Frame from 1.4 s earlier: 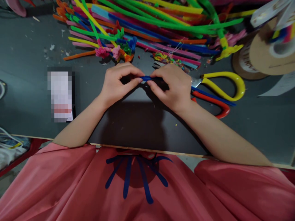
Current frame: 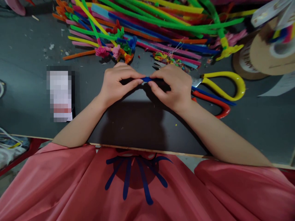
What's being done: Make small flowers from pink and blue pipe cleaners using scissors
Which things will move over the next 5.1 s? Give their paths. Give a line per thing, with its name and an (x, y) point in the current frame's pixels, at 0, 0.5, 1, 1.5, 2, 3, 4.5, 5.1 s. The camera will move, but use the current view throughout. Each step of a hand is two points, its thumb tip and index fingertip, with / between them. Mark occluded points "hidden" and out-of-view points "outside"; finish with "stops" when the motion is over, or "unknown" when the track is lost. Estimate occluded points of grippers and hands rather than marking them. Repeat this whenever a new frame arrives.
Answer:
blue pipe cleaner: (146, 79) (145, 82) (145, 86) (145, 82) (143, 86) (148, 76) (150, 85) (149, 83)
left hand: (142, 83)/(146, 80) (142, 81)/(142, 84) (141, 86)/(138, 92) (143, 80)/(140, 90) (141, 83)/(137, 89) (141, 71)/(140, 69) (152, 87)/(143, 91) (152, 91)/(143, 95)
right hand: (150, 82)/(146, 79) (148, 85)/(145, 82) (145, 88)/(142, 84) (148, 84)/(144, 85) (146, 90)/(146, 92) (150, 75)/(151, 82) (153, 85)/(156, 84) (153, 79)/(152, 84)

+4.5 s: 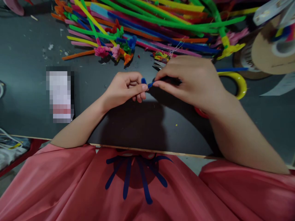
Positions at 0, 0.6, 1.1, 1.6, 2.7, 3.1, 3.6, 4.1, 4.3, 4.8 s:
left hand: (152, 87)/(143, 91) (153, 91)/(143, 95) (155, 91)/(147, 96) (155, 90)/(147, 94) (150, 78)/(143, 85) (153, 82)/(144, 89) (149, 77)/(143, 85) (149, 76)/(143, 83) (151, 81)/(143, 87) (149, 87)/(142, 92)
right hand: (154, 85)/(156, 84) (153, 79)/(152, 84) (152, 83)/(149, 86) (152, 83)/(154, 88) (151, 78)/(147, 74) (150, 81)/(148, 80) (150, 84)/(149, 83) (152, 79)/(150, 78) (152, 78)/(151, 77) (148, 84)/(147, 86)

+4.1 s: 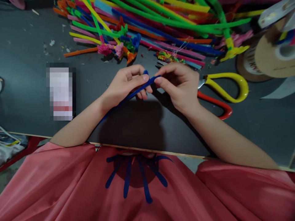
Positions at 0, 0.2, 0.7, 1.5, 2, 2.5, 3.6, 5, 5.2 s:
blue pipe cleaner: (150, 82) (152, 79) (149, 82) (152, 80) (152, 83) (149, 76) (151, 80) stops
left hand: (153, 76)/(147, 82) (155, 81)/(146, 86) (152, 87)/(145, 91) (146, 86)/(140, 89) (154, 86)/(145, 92) (147, 79)/(139, 85) (152, 84)/(144, 89) (149, 73)/(145, 81) (150, 76)/(148, 80)
right hand: (155, 79)/(154, 78) (156, 78)/(154, 77) (151, 84)/(150, 86) (148, 82)/(152, 84) (152, 86)/(152, 87) (151, 77)/(153, 83) (152, 79)/(154, 84) (147, 87)/(149, 91) (146, 87)/(148, 92)

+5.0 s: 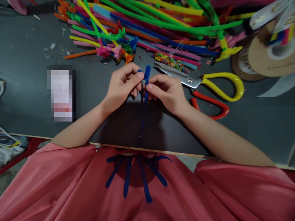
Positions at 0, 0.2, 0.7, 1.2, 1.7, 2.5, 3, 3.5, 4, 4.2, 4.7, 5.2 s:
left hand: (146, 74)/(143, 82) (147, 77)/(146, 81) (147, 76)/(142, 83) (145, 75)/(140, 82) (150, 80)/(142, 87) (152, 86)/(144, 91) (154, 85)/(144, 90) (150, 79)/(142, 88) (149, 80)/(138, 89) (147, 78)/(138, 88) (150, 80)/(145, 88) (153, 84)/(145, 93)
right hand: (145, 87)/(147, 91) (144, 88)/(146, 93) (144, 87)/(148, 88) (152, 79)/(154, 80) (155, 76)/(152, 75) (154, 78)/(149, 79) (153, 77)/(150, 81) (153, 73)/(150, 73) (153, 79)/(150, 78) (154, 78)/(151, 77) (155, 76)/(154, 75) (148, 82)/(151, 83)

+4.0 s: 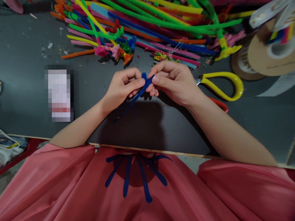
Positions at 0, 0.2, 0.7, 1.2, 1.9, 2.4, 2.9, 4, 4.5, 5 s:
blue pipe cleaner: (147, 83) (146, 83) (148, 82) (147, 80) (147, 92) (146, 79) (148, 82) (147, 80) (147, 81) (146, 83)
left hand: (148, 80)/(137, 89) (145, 78)/(136, 88) (149, 79)/(144, 88) (152, 84)/(144, 93) (154, 90)/(145, 100) (146, 83)/(137, 92) (147, 88)/(138, 94) (144, 86)/(137, 91) (148, 87)/(139, 94) (147, 87)/(140, 94)
right hand: (152, 78)/(148, 78) (152, 78)/(150, 77) (154, 76)/(152, 74) (147, 82)/(150, 83) (151, 94)/(145, 93) (145, 81)/(147, 84) (145, 83)/(149, 85) (146, 82)/(148, 84) (149, 83)/(150, 84) (147, 84)/(149, 87)

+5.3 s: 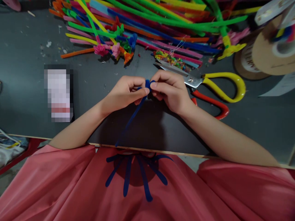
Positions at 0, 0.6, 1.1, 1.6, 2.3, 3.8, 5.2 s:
blue pipe cleaner: (148, 85) (149, 82) (146, 76) (144, 75) (148, 80) stops
left hand: (151, 92)/(140, 98) (147, 80)/(140, 89) (148, 78)/(145, 81) (146, 77)/(140, 83) (151, 82)/(142, 87) (147, 75)/(144, 83) (145, 75)/(144, 85)
right hand: (149, 83)/(152, 90) (153, 75)/(152, 86) (143, 86)/(148, 92) (148, 86)/(152, 89) (156, 78)/(158, 76) (157, 72)/(159, 78) (154, 75)/(152, 72)

